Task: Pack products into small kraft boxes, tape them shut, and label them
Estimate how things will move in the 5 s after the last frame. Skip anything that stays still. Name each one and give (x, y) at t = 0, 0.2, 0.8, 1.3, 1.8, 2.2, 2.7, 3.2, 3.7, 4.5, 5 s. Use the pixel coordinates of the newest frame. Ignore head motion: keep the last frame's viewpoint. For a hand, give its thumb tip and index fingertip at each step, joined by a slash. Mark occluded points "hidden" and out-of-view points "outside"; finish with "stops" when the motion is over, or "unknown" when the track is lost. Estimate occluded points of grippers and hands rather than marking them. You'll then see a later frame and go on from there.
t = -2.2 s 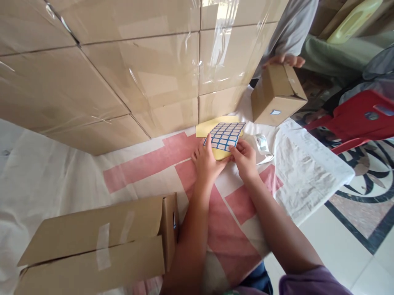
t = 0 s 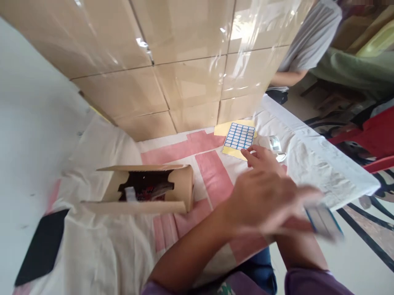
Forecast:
small kraft box: (145, 188) (145, 188) (150, 191) (152, 191) (152, 193) (153, 192) (154, 191) (154, 188) (155, 188) (150, 191) (153, 189)
small blue-bordered label: (323, 221) (191, 294) (159, 226) (144, 225) (123, 224) (130, 212) (137, 205) (143, 202) (149, 206) (149, 218) (201, 197)
left hand: (320, 226)/(313, 205) (203, 271)/(201, 263) (165, 220)/(155, 203) (161, 209)/(153, 185) (135, 221)/(148, 196) (142, 210)/(148, 187) (147, 203)/(157, 184) (149, 204)/(156, 182) (152, 212)/(157, 183) (158, 218)/(154, 183) (161, 213)/(150, 184)
right hand: (240, 150)/(246, 156) (207, 177)/(202, 165) (176, 197)/(164, 190) (179, 185)/(169, 186) (179, 186)/(171, 187) (179, 188)/(170, 189) (180, 191)/(170, 193) (179, 196)/(170, 193) (180, 198)/(171, 193) (174, 214)/(172, 196) (198, 193)/(200, 198)

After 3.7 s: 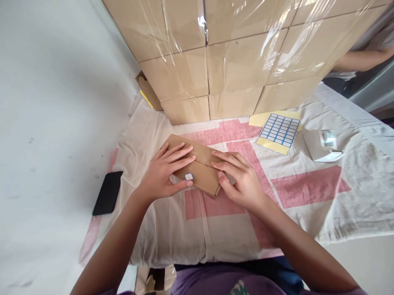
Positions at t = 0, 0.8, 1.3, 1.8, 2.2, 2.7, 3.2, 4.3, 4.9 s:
small kraft box: (193, 164) (196, 163) (196, 163) (197, 162) (197, 162) (198, 162) (199, 162) (203, 172) (203, 173)
small blue-bordered label: (189, 176) (195, 183) (243, 175) (226, 181) (227, 179) (227, 178) (228, 178) (221, 195) (219, 196)
left hand: (191, 182)/(197, 158) (201, 186)/(202, 154) (200, 185)/(197, 154) (200, 184)/(197, 151) (199, 184)/(196, 153) (200, 186)/(196, 154) (200, 187)/(198, 154) (220, 194)/(202, 183) (214, 194)/(199, 184)
right hand: (219, 174)/(211, 168) (220, 183)/(218, 167) (241, 170)/(241, 176) (227, 177)/(226, 182) (227, 177)/(228, 178) (227, 178)/(229, 175) (228, 177)/(232, 175) (218, 193)/(225, 182) (219, 192)/(226, 184)

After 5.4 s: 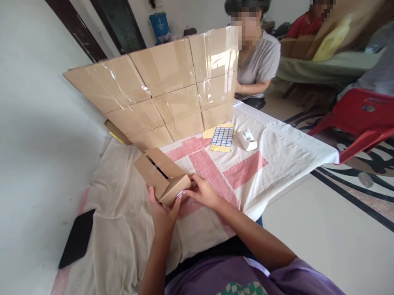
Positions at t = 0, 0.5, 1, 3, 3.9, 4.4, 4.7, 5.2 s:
small kraft box: (163, 176) (288, 119) (254, 108) (247, 103) stops
small kraft box: (118, 131) hidden hidden (122, 120) (126, 166) (182, 169) (182, 158) (181, 172)
yellow product carton: (118, 138) hidden hidden (115, 132) (159, 196) (191, 207) (155, 201) (182, 169)
small blue-bordered label: (181, 193) (229, 150) (260, 121) hidden (254, 107) stops
right hand: (183, 192)/(185, 181) (290, 155)/(302, 149) (262, 124)/(266, 120) (108, 128)/(110, 127) (147, 174)/(158, 168) (202, 163)/(205, 166) (205, 167)/(211, 172) (209, 174)/(200, 165)

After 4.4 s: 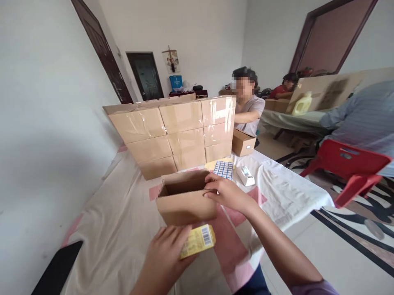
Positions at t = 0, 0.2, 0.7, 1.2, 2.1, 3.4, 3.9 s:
small kraft box: (187, 198) (187, 187) (185, 201) (184, 195) (188, 195) (173, 200) (173, 200)
yellow product carton: (192, 242) (167, 225) (185, 199) stops
left hand: (195, 249)/(191, 229) (154, 247)/(146, 212) (179, 201)/(181, 188) (161, 201)/(153, 187) (198, 198)/(188, 188) (250, 179)/(242, 165) (252, 178)/(249, 163)
right hand: (206, 193)/(208, 197) (209, 198)/(213, 204) (212, 205)/(204, 195) (201, 187)/(205, 168) unknown

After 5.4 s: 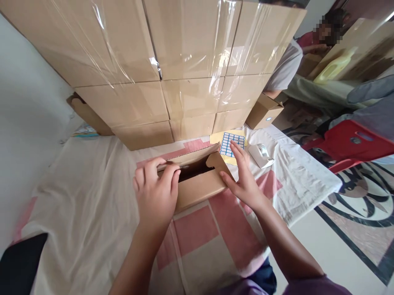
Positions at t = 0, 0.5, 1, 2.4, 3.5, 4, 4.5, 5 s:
small kraft box: (191, 179) (182, 180) (191, 180) (193, 179) stops
strip of clear tape: hidden (182, 174) (196, 175) (201, 175) (200, 175) (200, 175) (199, 173) (197, 170)
left hand: (173, 171)/(174, 169) (172, 173)/(175, 171) (190, 165)/(190, 175) (200, 170)/(194, 174) (202, 165)/(193, 173) (202, 165)/(195, 172) (198, 159)/(196, 165) (203, 170)/(198, 161)
right hand: (224, 172)/(228, 147) (213, 172)/(204, 165) (209, 174)/(199, 160) stops

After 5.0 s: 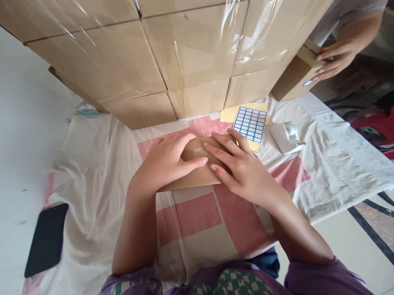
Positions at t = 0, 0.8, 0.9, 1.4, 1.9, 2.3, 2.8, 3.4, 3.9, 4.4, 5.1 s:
small kraft box: (195, 163) (194, 164) (194, 164) (181, 160) (176, 162) stops
sheet of blue-bordered labels: (249, 126) (249, 126) (249, 126) (248, 126) (242, 123) (240, 120) (241, 124) (242, 128) (255, 118) (251, 119) (247, 127)
strip of clear tape: (199, 156) (200, 157) (200, 158) (190, 156) (180, 155) stops
left hand: (206, 157)/(201, 145) (201, 151)/(198, 143) (201, 151)/(198, 142) (173, 139)/(173, 132) (252, 155)/(251, 141) (245, 148)/(242, 134) (242, 143)/(235, 133) (242, 143)/(239, 139) (238, 142)/(236, 138) (237, 140)/(238, 141) (235, 140)/(235, 139)
right hand: (213, 166)/(204, 146) (214, 166)/(204, 147) (214, 166)/(204, 148) (272, 122)/(263, 123) (279, 124)/(278, 126) (255, 126)/(256, 130) (243, 138)/(247, 140) (244, 133)/(247, 139) (242, 137)/(244, 139) (240, 136)/(245, 142) (252, 130)/(264, 142)

